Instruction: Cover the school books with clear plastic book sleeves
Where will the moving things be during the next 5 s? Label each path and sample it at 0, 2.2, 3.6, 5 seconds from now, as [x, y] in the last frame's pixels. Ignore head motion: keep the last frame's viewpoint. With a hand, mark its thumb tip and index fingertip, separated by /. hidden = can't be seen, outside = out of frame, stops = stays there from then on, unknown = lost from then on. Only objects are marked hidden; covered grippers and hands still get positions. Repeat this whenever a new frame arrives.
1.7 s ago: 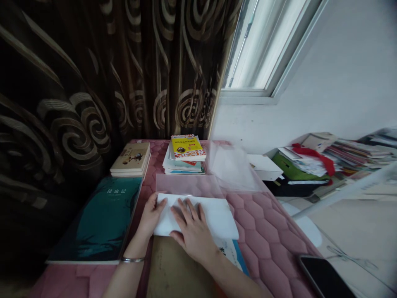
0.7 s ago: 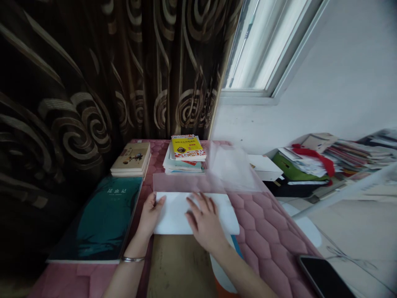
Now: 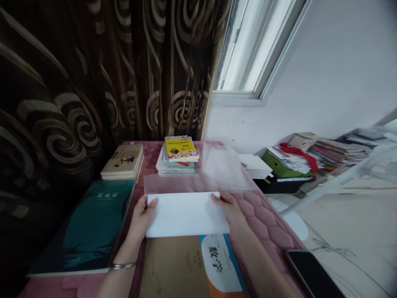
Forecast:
math textbook with colorful cover: [189, 242] [189, 242] [187, 237] [187, 232]
left hand: [158, 199]/[156, 196] [155, 198]/[156, 199] [156, 198]/[154, 197] [155, 198]/[153, 204]

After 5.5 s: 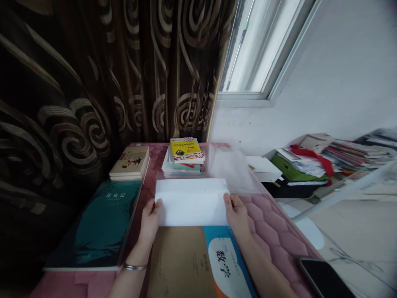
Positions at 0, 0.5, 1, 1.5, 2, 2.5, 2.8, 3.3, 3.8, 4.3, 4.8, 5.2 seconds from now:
math textbook with colorful cover: [194, 233] [194, 233] [194, 232] [194, 232] [194, 231] [193, 231] [193, 231] [193, 231] [192, 232] [193, 233] [193, 240] [192, 241]
left hand: [162, 200]/[160, 207] [162, 199]/[159, 206] [162, 200]/[161, 205] [163, 201]/[160, 205] [164, 203]/[161, 203] [163, 202]/[159, 209] [163, 201]/[160, 207] [161, 200]/[159, 208] [161, 200]/[158, 207] [161, 200]/[157, 199] [157, 205]/[153, 199] [157, 206]/[161, 199]
right hand: [226, 195]/[229, 207] [224, 196]/[226, 205] [225, 196]/[226, 204] [223, 196]/[228, 208] [223, 196]/[228, 208] [223, 196]/[228, 208] [223, 197]/[226, 207] [223, 198]/[227, 208] [223, 197]/[225, 207] [222, 196]/[223, 205] [218, 199]/[219, 195] [217, 201]/[213, 195]

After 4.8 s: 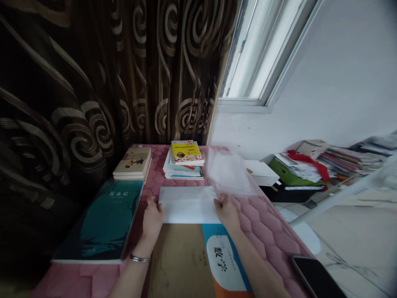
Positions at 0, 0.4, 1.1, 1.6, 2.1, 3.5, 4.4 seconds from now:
left hand: [159, 204]/[155, 198] [159, 204]/[163, 198] [193, 206]/[190, 192] [185, 196]/[181, 186] [171, 194]/[163, 185] [167, 210]/[166, 202] [200, 209]/[199, 200]
right hand: [217, 200]/[218, 196] [216, 202]/[213, 196] [209, 198]/[206, 193] [192, 192]/[196, 185] [198, 193]/[203, 185] [167, 194]/[161, 189] [215, 200]/[214, 205]

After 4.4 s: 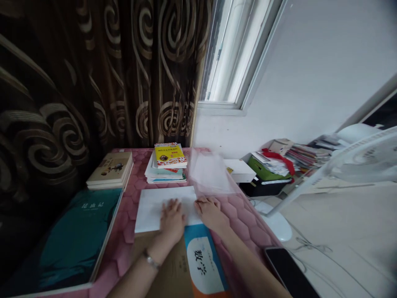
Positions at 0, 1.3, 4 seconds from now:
clear plastic book sleeve: [169, 209] [170, 209] [161, 228]
left hand: [181, 214]/[181, 204] [194, 214]/[191, 202] [136, 226]/[130, 222]
right hand: [195, 203]/[195, 208] [196, 193]/[192, 190] unknown

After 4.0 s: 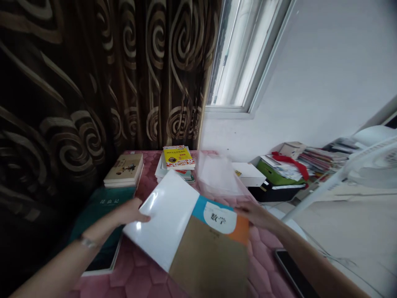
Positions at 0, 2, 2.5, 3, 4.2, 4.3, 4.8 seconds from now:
math textbook with colorful cover: [189, 233] [198, 229] [205, 232] [205, 236] [186, 235] stops
clear plastic book sleeve: [174, 223] [198, 229] [205, 232] [205, 236] [186, 235] stops
left hand: [151, 220]/[145, 217] [200, 211]/[195, 196] [209, 223]/[203, 203] [193, 221]/[192, 207] [211, 259]/[205, 231] [215, 273]/[210, 239] [217, 297]/[224, 264]

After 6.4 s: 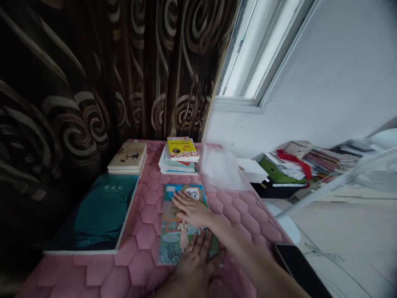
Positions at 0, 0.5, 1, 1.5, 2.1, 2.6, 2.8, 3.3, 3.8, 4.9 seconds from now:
math textbook with colorful cover: [187, 223] [187, 223] [189, 222] [188, 222] [187, 222] [195, 213] [199, 209] [190, 224] [188, 227] [191, 230]
clear plastic book sleeve: [187, 223] [187, 223] [189, 222] [188, 222] [188, 222] [195, 213] [199, 209] [190, 224] [188, 227] [188, 218]
left hand: [219, 286]/[223, 252] [217, 280]/[218, 243] [168, 228]/[165, 211] [188, 196]/[185, 184] [165, 215]/[162, 201] [165, 217]/[163, 203] [173, 205]/[177, 201] [160, 193]/[161, 195] [163, 211]/[175, 207] [163, 211]/[162, 215]
right hand: [176, 216]/[171, 200] [203, 210]/[202, 202] [203, 210]/[202, 201] [204, 211]/[202, 202] [206, 214]/[207, 214] unknown

